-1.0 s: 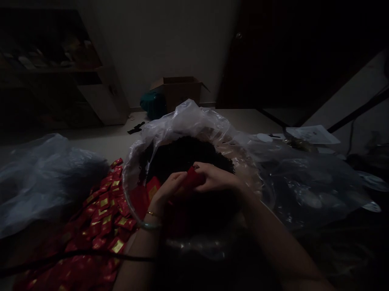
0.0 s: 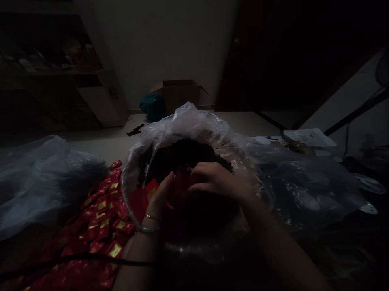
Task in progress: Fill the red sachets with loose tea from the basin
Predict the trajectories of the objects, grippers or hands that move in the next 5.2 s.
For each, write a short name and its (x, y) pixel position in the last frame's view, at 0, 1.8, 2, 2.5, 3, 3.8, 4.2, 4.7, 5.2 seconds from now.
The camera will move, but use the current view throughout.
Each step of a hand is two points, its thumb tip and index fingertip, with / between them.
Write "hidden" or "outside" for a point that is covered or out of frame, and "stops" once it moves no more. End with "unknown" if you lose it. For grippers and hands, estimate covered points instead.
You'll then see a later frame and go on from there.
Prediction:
red sachet with gold label: (180, 186) (181, 185) (181, 184) (190, 175) (194, 175) (186, 183) (188, 185) (187, 189) (189, 193)
left hand: (180, 176)/(187, 178) (179, 171)/(186, 176) (180, 169)/(189, 176) (191, 187)/(194, 183) (197, 195)/(195, 189) (185, 171)/(185, 171) (186, 173)/(186, 171) (186, 173)/(188, 176) (189, 176)/(188, 177)
right hand: (189, 189)/(188, 181) (192, 190)/(184, 182) (191, 182)/(187, 180) (199, 165)/(200, 167) (202, 159)/(207, 166) (188, 174)/(190, 161) (189, 171)/(189, 169) (188, 175)/(188, 173) (191, 176)/(190, 176)

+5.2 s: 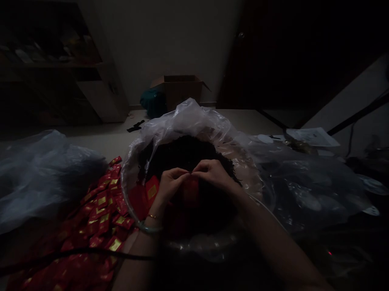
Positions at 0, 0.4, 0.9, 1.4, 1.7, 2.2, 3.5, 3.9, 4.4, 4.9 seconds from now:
red sachet with gold label: (190, 191) (190, 192) (191, 194) (186, 190) (183, 186) (182, 184) (190, 185) (190, 186) (189, 185) (186, 186)
black handheld heat sealer: hidden hidden hidden hidden hidden (219, 170) (195, 165) (191, 168) (191, 167) (193, 165)
left hand: (190, 174)/(190, 175) (187, 171)/(190, 175) (191, 176)/(191, 181) (197, 184)/(194, 184) (193, 175)/(194, 172) (191, 173)/(191, 171) (200, 190)/(196, 188) (200, 189)/(196, 186) (199, 187)/(194, 187) (192, 174)/(190, 172)
right hand: (192, 174)/(191, 174) (191, 175)/(192, 177) (192, 175)/(191, 175) (188, 174)/(186, 174) (209, 167)/(207, 163) (217, 175)/(217, 171) (197, 172)/(194, 163) (194, 173)/(189, 170) (196, 170)/(191, 170) (197, 168)/(193, 159)

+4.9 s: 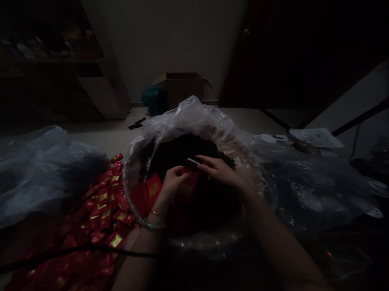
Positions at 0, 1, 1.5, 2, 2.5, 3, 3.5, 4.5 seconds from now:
red sachet with gold label: (188, 184) (196, 186) (201, 193) hidden hidden hidden hidden hidden
red sachet with gold label: (154, 188) (154, 188) (154, 188) (156, 185) (159, 183) (165, 193) (180, 177) (184, 182)
black handheld heat sealer: (194, 163) hidden hidden (215, 169) stops
left hand: (194, 172)/(192, 170) (192, 172)/(194, 171) (192, 169)/(195, 173) (163, 177)/(162, 175) (168, 177)/(165, 176) (164, 180)/(159, 167) (183, 175)/(183, 169) (186, 166)/(190, 180)
right hand: (199, 166)/(195, 157) (196, 168)/(194, 170) (200, 172)/(197, 170) (183, 186)/(180, 153) (190, 179)/(186, 174) (187, 183)/(182, 180) (186, 172)/(182, 161) (188, 177)/(189, 183)

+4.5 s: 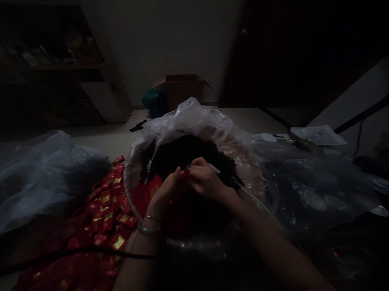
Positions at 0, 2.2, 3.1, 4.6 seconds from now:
red sachet with gold label: (183, 183) (183, 188) (172, 181) (181, 179)
left hand: (184, 167)/(189, 181) (192, 192)/(195, 183) (172, 181)/(179, 171) (193, 186)/(193, 171)
right hand: (187, 177)/(188, 184) (191, 172)/(186, 187) (198, 194)/(189, 185) (191, 193)/(186, 188)

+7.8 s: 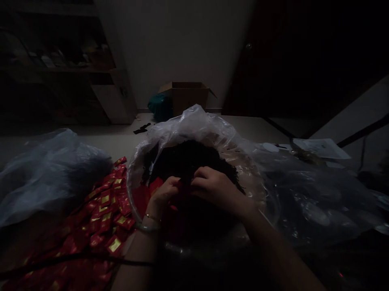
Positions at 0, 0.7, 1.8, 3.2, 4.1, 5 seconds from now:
black handheld heat sealer: hidden hidden hidden hidden (210, 163) (196, 171)
right hand: (191, 191)/(188, 187) (195, 169)/(201, 176) (191, 172)/(197, 173) (192, 175)/(197, 176) (214, 173)/(211, 165) (200, 178)/(196, 170)

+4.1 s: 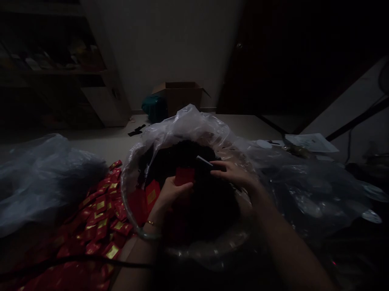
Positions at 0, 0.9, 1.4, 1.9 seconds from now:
red sachet with gold label: (184, 184) (185, 192) stops
black handheld heat sealer: (205, 163) (192, 172) stops
left hand: (194, 183)/(191, 180) (179, 169)/(194, 182) (175, 168)/(195, 183) (176, 167)/(194, 181)
right hand: (209, 173)/(207, 164) (196, 178)/(192, 171) stops

